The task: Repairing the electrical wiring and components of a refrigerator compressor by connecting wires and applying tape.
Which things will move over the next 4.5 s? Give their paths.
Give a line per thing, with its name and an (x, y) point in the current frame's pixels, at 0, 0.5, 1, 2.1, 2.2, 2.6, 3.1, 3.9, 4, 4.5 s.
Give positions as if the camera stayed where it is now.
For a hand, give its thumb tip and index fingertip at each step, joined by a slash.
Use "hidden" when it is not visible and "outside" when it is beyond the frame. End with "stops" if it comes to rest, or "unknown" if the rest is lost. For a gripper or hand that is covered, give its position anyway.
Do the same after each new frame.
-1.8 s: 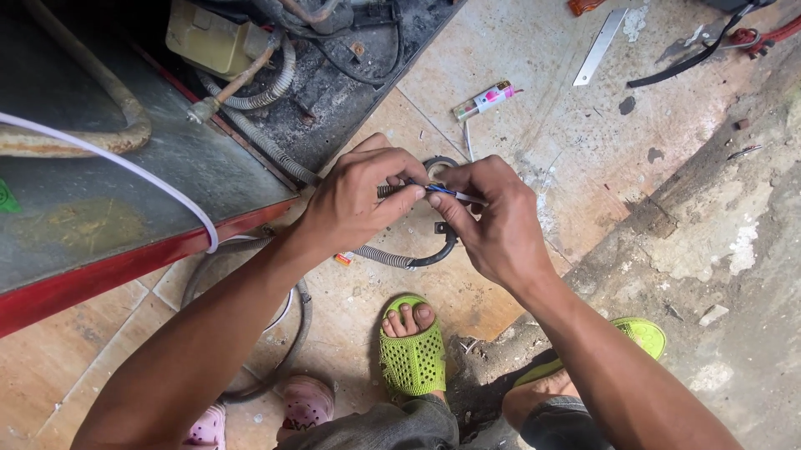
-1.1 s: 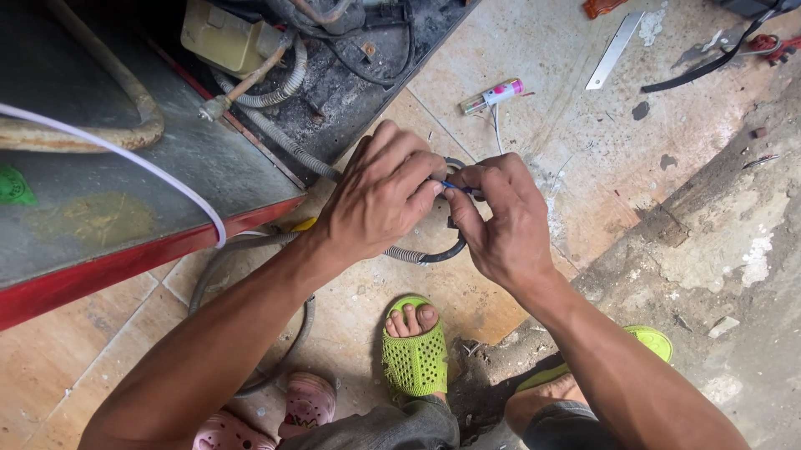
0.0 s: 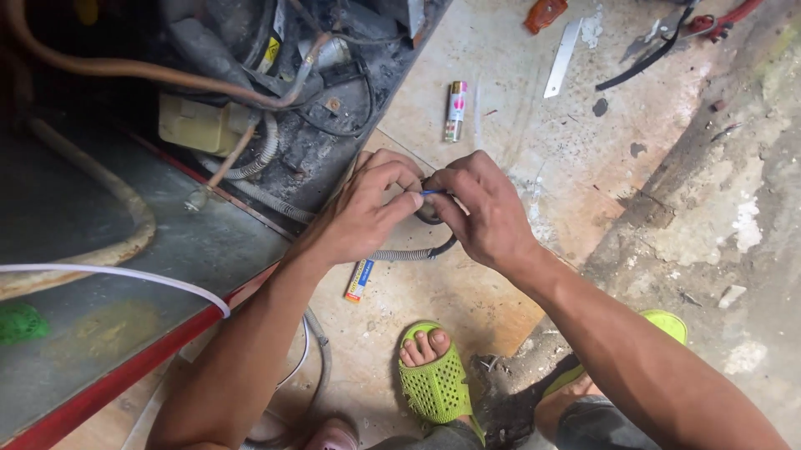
wire harness in grey corrugated sleeve: (413, 255) (416, 271) (429, 265) (420, 244) (419, 241) (419, 250) (419, 252) (425, 232) stops
small white box with white wires: (456, 196) (467, 195) (480, 136) (507, 175) (512, 172) (504, 164) (511, 171) stops
black electrical tape roll: (429, 210) (429, 210) (429, 210) (429, 210) (429, 210) (429, 210) (429, 210) (499, 231) (531, 220) (616, 181)
left hand: (417, 198)/(413, 197) (428, 199)/(428, 194) (433, 200)/(430, 201) (432, 189)/(425, 155) (430, 184)/(426, 154) (425, 193)/(423, 159) (429, 182)/(434, 166) (401, 144)/(404, 135) (431, 159)/(428, 145) (631, 226)/(590, 115)
right hand: (430, 195)/(430, 184) (439, 199)/(441, 198) (441, 201)/(446, 193) (449, 216)/(441, 204) (447, 204)/(441, 198) (441, 206)/(456, 173) (475, 226)/(473, 225) (504, 250)/(507, 253) (554, 216)/(540, 234) (605, 232)/(602, 213)

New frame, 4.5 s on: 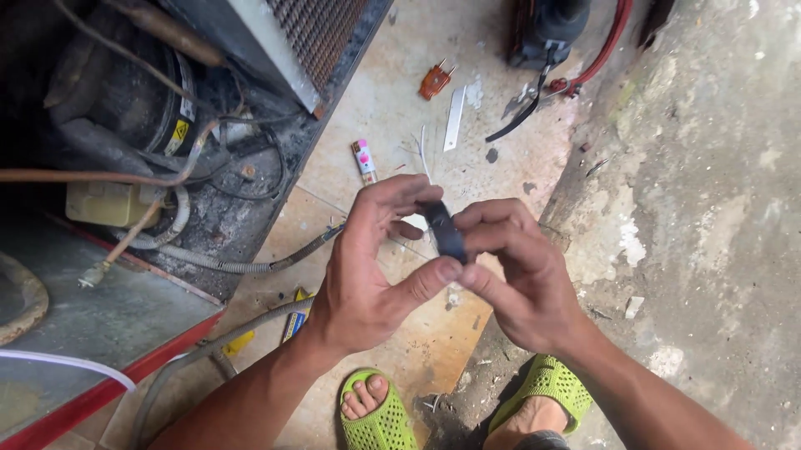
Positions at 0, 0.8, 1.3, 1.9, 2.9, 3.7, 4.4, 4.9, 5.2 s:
black electrical tape roll: (444, 233) (450, 232) (461, 214) (438, 240) (428, 244) (420, 244) (414, 247) stops
left hand: (452, 269)/(422, 182) (420, 237)/(430, 230) (414, 260)/(417, 265) (408, 237)/(414, 181) (411, 244)/(404, 199) (394, 253)/(402, 236) (397, 250)/(392, 244) (387, 244)/(383, 212) (380, 249)/(376, 204)
right hand: (457, 273)/(456, 257) (450, 276)/(452, 244) (455, 247)/(470, 229) (435, 277)/(440, 251) (418, 273)/(427, 254) (412, 276)/(421, 255) (413, 284)/(421, 262) (413, 277)/(421, 256) (421, 281)/(421, 270)

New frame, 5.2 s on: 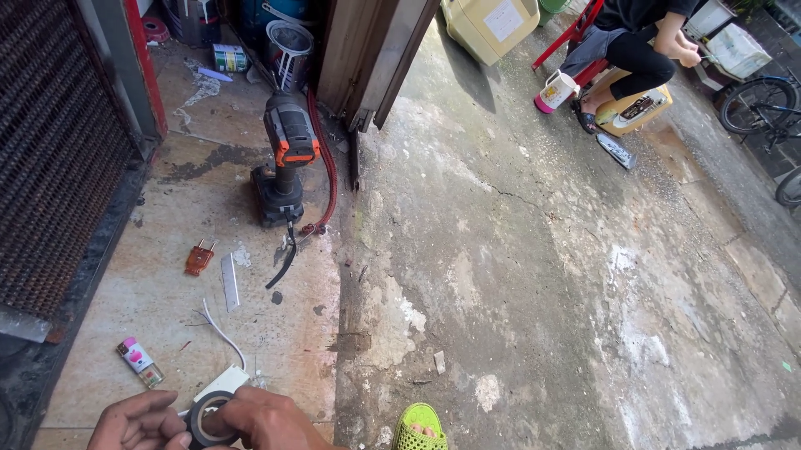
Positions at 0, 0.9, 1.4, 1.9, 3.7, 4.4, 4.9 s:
black electrical tape roll: (214, 419) (226, 396) (211, 409) (214, 409) (214, 380) (248, 316) (250, 307)
left hand: (187, 440)/(169, 393) (177, 389)/(185, 377) unknown

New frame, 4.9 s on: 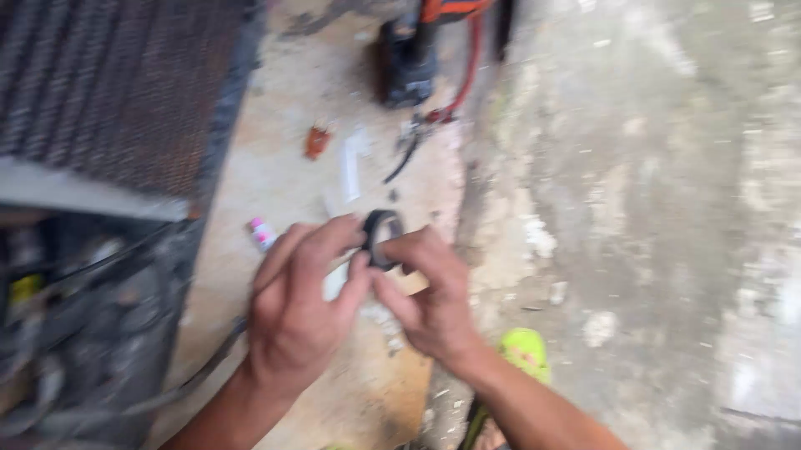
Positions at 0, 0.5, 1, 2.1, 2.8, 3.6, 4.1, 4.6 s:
black electrical tape roll: (382, 239) (370, 263) (366, 259) (378, 249) (353, 267) (341, 292) (356, 271) (347, 287)
left hand: (356, 245)/(354, 220) (332, 266)/(336, 240) (334, 274)/(336, 239) (328, 272)/(335, 277) (300, 315)/(304, 303) (312, 297)/(313, 279) (327, 284)/(324, 260) (315, 282)/(316, 278)
right hand: (367, 273)/(376, 255) (355, 296)/(368, 277) (348, 286)/(360, 273) (357, 277)/(366, 267) (353, 294)/(363, 280) (328, 323)/(338, 308) (345, 303)/(350, 286) (337, 314)/(350, 301)

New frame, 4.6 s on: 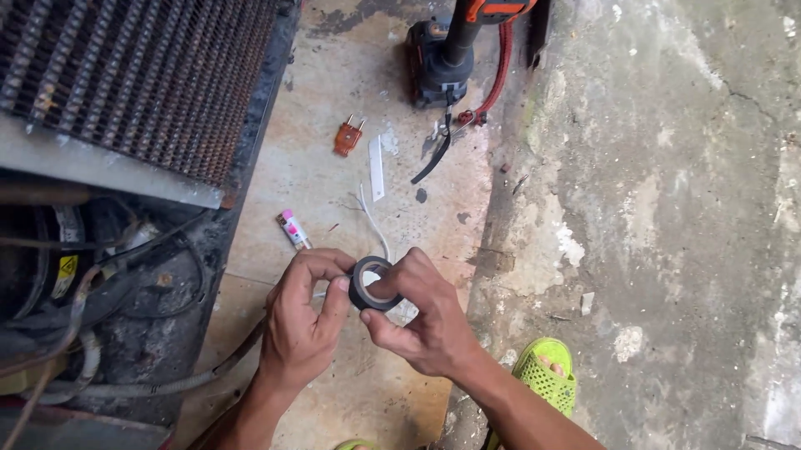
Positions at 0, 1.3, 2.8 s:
black electrical tape roll: (374, 284) (366, 323) (379, 326)
left hand: (343, 277)/(343, 274) (344, 276)/(343, 277) (402, 335)/(379, 338)
right hand: (365, 310)/(377, 298) (360, 318)/(376, 286) (435, 217)/(433, 240)

